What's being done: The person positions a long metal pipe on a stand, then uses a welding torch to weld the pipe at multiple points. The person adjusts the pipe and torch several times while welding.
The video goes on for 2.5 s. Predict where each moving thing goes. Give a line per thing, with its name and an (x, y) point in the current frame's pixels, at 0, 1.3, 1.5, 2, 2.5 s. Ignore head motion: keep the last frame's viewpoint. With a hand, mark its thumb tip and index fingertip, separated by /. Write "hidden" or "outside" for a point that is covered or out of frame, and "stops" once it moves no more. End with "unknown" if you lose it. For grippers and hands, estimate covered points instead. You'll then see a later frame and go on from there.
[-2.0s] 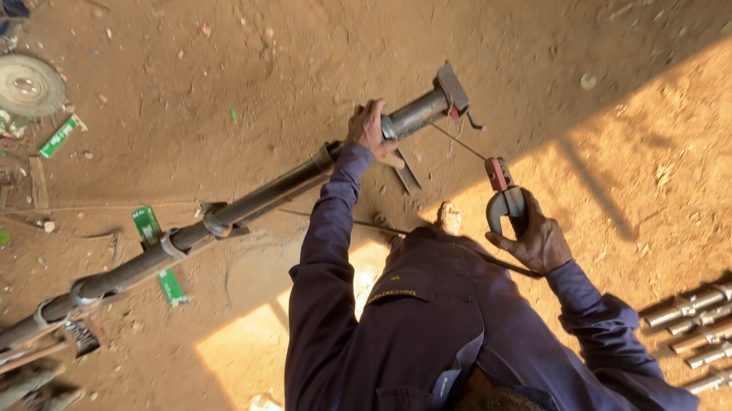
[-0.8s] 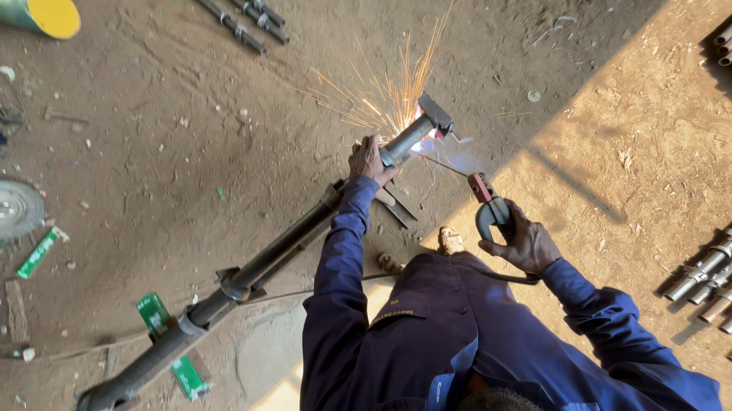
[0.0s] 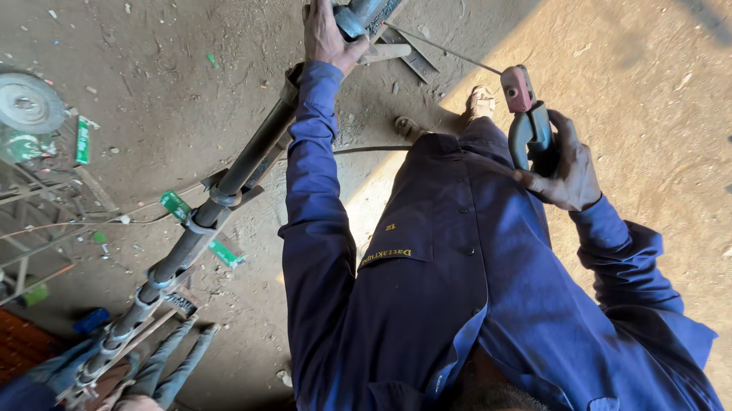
welding electrode holder with rod: (526, 118) (488, 123) stops
left hand: (364, 32)/outside (337, 61)/(303, 22) (336, 61)/(304, 20) (339, 62)/(311, 23) (338, 64)/(310, 26)
right hand: (517, 176)/(548, 111) (483, 177)/(506, 111) stops

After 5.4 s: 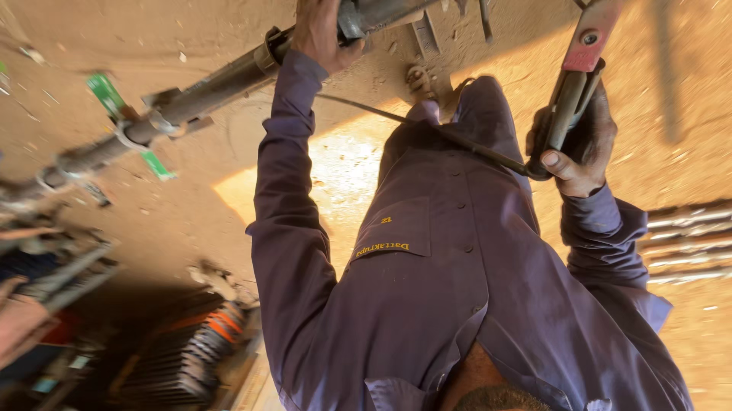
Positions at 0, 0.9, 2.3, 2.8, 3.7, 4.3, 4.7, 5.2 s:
welding electrode holder with rod: (575, 80) outside outside outside outside outside (552, 8) (544, 17)
long metal pipe: (200, 98) (396, 17) hidden hidden hidden hidden hidden hidden
black welding cable: (400, 119) outside (530, 82) (518, 89) (514, 87) (487, 114) (491, 119) (489, 121)
left hand: (365, 34)/outside (470, 75)/(448, 52) (501, 104)/(496, 109) (491, 107)/(484, 113) (491, 106)/(483, 106) (467, 116)/(464, 124) stops
right hand: (541, 156)/(570, 75) outside outside outside outside (590, 44)/outside (584, 66)/outside (576, 73)/outside

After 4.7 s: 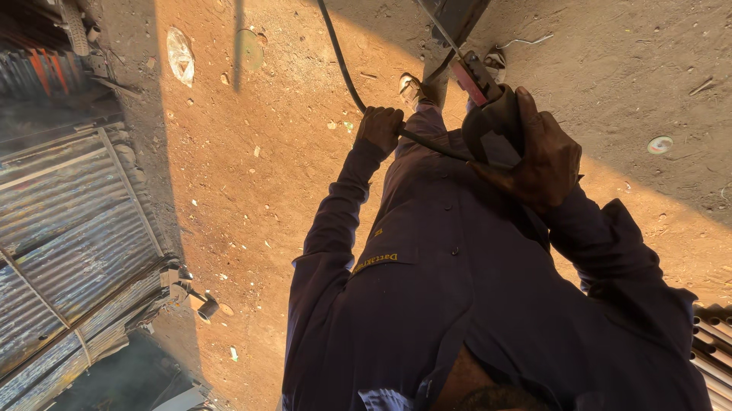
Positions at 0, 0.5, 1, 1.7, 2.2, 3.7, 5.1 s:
welding electrode holder with rod: (489, 112) (484, 111) (479, 110) (480, 104) (477, 102) (414, 170) outside
black welding cable: (412, 136) (411, 135) (408, 136) (356, 97) (352, 99) (384, 120) outside
left hand: (403, 122)/(397, 123) (402, 121)/(396, 123) (398, 122)/(394, 123) (399, 123)/(399, 124) (397, 125)/(393, 125) (345, 124)/(343, 123) (205, 3)/(201, 1)
right hand: (472, 164)/(526, 88) (468, 163)/(519, 88) (463, 161)/(511, 85) (464, 159)/(506, 83) (468, 153)/(505, 83) (388, 196)/(424, 156) (216, 25)/outside

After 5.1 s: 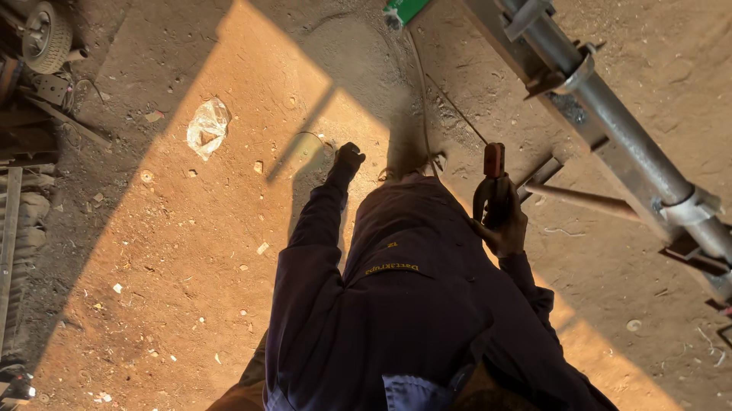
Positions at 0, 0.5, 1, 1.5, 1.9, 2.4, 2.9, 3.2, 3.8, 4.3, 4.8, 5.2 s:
welding electrode holder with rod: (493, 186) (480, 137) (434, 143) (426, 149) (461, 209) (517, 328) (538, 347) (568, 350) (587, 343) (561, 318) (559, 262) (563, 241)
long metal pipe: (618, 120) (618, 120) (618, 120) (618, 120) (618, 120) (618, 120) (542, 54) (554, 61) (559, 66) (565, 74) (508, 14) (505, 8)
small metal piece: hidden hidden hidden hidden outside (625, 155) (653, 189) (659, 185) (656, 178) (659, 185) hidden hidden
left hand: (370, 149)/(362, 144) (292, 7)/outside outside outside outside (617, 159)/(634, 156) (633, 182)/(647, 179) (639, 177)/(648, 176) (649, 173)/(655, 169) (652, 175)/(667, 167) (614, 138)/(621, 118) (616, 148)/(615, 127)
right hand: (470, 219)/(509, 178) (457, 169)/(496, 129) (399, 163)/(450, 151) (391, 161)/(446, 158) (421, 219)/(477, 217) (489, 320)/(515, 323) (519, 330)/(537, 344) (544, 339)/(562, 346) (555, 339)/(583, 341) (522, 303)/(560, 327) (518, 224)/(563, 284) (523, 198)/(568, 264)

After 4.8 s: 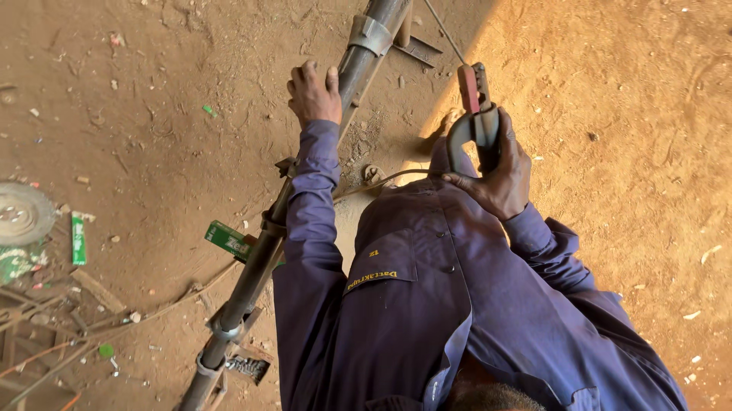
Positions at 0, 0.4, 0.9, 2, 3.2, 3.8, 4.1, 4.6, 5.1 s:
welding electrode holder with rod: (476, 120) (449, 130) (444, 132) (441, 120) (436, 129) (441, 125) (441, 120) stops
long metal pipe: (272, 237) (280, 233) stops
left hand: (332, 68)/(312, 66) (340, 62)/(322, 66) (342, 63)/(325, 66) (354, 47)/(336, 48) (343, 61)/(323, 61) (353, 52)/(333, 52) stops
right hand: (443, 177)/(504, 107) (414, 183)/(475, 119) (410, 182)/(470, 122) (415, 162)/(466, 106) (406, 174)/(462, 119) (411, 167)/(460, 110) stops

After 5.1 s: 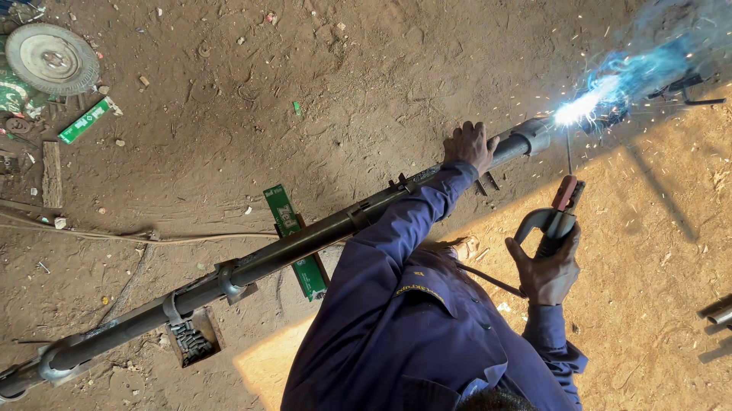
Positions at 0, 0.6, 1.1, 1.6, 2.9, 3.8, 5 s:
welding electrode holder with rod: (555, 219) (554, 219) (555, 218) (555, 217) (554, 216) (549, 214) (598, 257)
long metal pipe: (320, 234) (320, 235) (323, 235) (323, 235) (322, 235) (322, 237) (340, 226)
left hand: (498, 140)/(480, 133) (498, 140)/(480, 131) (499, 140)/(482, 131) (503, 139)/(483, 131) (501, 141)/(482, 132) (500, 141)/(481, 133) (504, 154)/(497, 121)
right hand: (509, 240)/(574, 220) (508, 240)/(575, 221) (509, 239)/(573, 218) (509, 240)/(572, 217) (509, 239)/(573, 217) (504, 238)/(570, 214) (577, 274)/(604, 261)

